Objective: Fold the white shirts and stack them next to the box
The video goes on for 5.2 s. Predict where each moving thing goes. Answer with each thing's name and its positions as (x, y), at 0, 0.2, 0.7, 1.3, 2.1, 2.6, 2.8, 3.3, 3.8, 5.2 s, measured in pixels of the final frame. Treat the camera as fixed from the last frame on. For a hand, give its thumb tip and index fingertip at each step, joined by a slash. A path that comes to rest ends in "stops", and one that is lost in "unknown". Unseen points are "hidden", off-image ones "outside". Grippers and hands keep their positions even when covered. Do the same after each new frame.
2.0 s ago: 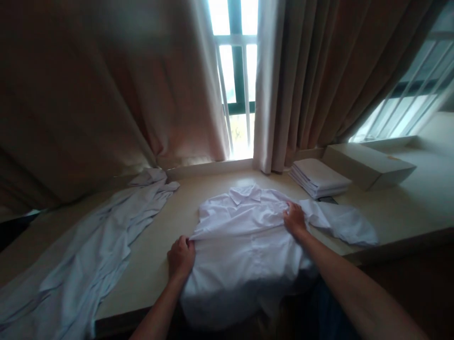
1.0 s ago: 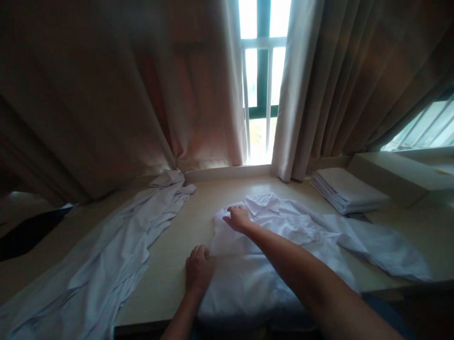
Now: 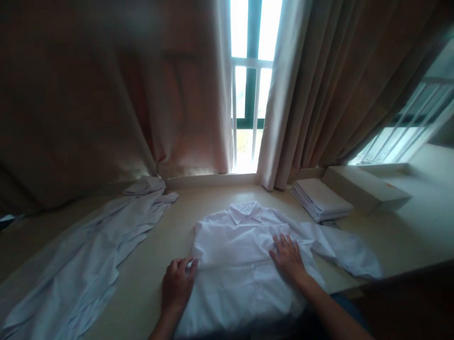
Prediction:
white collared shirt: (245, 266) (246, 266) (247, 266) (248, 260) (244, 261) (251, 260) (251, 261) (253, 262) (253, 261) (250, 266)
left hand: (195, 264)/(192, 259) (194, 263)/(191, 260) (194, 259)/(189, 258) (212, 243)/(205, 230) stops
right hand: (271, 251)/(273, 236) (282, 251)/(284, 237) (283, 248)/(287, 236) (285, 246)/(289, 234) (267, 241)/(271, 227) (320, 239)/(320, 228) (363, 249)/(379, 249) (348, 265)/(349, 261) (392, 198)/(392, 199) (256, 242)/(255, 234)

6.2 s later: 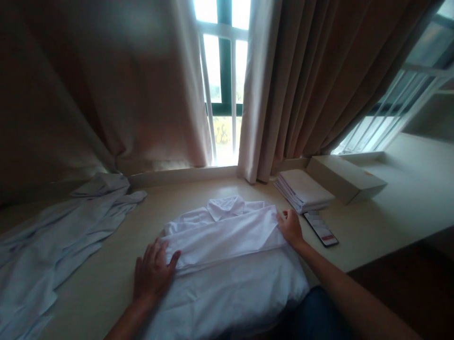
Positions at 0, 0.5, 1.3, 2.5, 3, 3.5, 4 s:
white collared shirt: (227, 263) (226, 263) (224, 250) (227, 264) (227, 264) (228, 261) (226, 260)
left hand: (178, 250)/(169, 238) (181, 244)/(183, 230) (261, 213)/(267, 207) (173, 247)/(165, 246) (167, 246)/(162, 249) (197, 238)/(188, 225) (197, 232)/(188, 220)
right hand: (278, 215)/(282, 212) (292, 242)/(289, 240) (289, 246)/(289, 239) (258, 221)/(261, 210) (252, 218)/(256, 205) (252, 221)/(258, 208) (253, 217)/(259, 205)

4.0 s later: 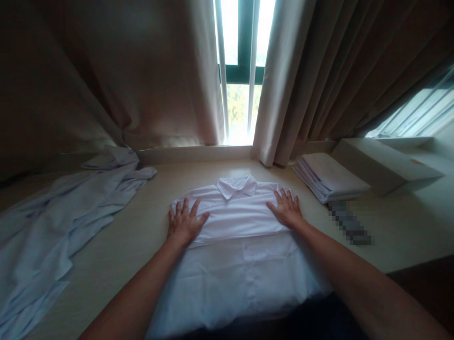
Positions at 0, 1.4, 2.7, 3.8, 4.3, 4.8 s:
white collared shirt: (238, 246) (237, 238) (233, 239) (235, 231) (240, 236) (234, 239)
right hand: (268, 203)/(275, 191) (266, 197)/(273, 186) (221, 190)/(225, 178) (268, 191)/(280, 181) (267, 192)/(279, 181) unknown

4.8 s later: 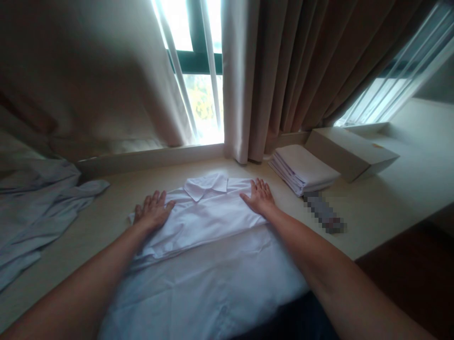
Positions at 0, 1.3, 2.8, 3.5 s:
white collared shirt: (211, 250) (203, 257) (204, 268) (205, 268)
left hand: (172, 201)/(163, 192) (125, 257)/(128, 239) (113, 267)/(115, 263) (124, 264)/(117, 261)

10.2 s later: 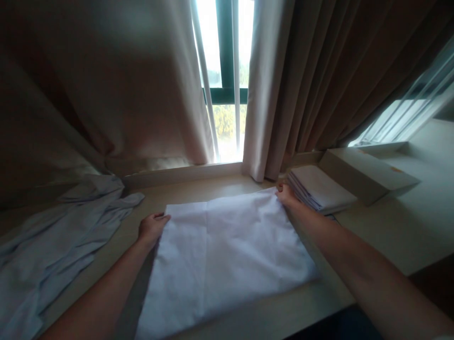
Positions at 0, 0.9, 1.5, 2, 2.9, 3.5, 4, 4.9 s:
white collared shirt: (227, 253) (228, 257) (227, 258) (228, 256) (229, 263) (229, 264) (233, 266) (237, 275)
left hand: (171, 217)/(163, 216) (160, 282)/(154, 279) (161, 280)/(153, 281) (161, 278)/(152, 280) (155, 291)/(150, 292) (151, 314)/(144, 326) (142, 330)/(134, 321) outside

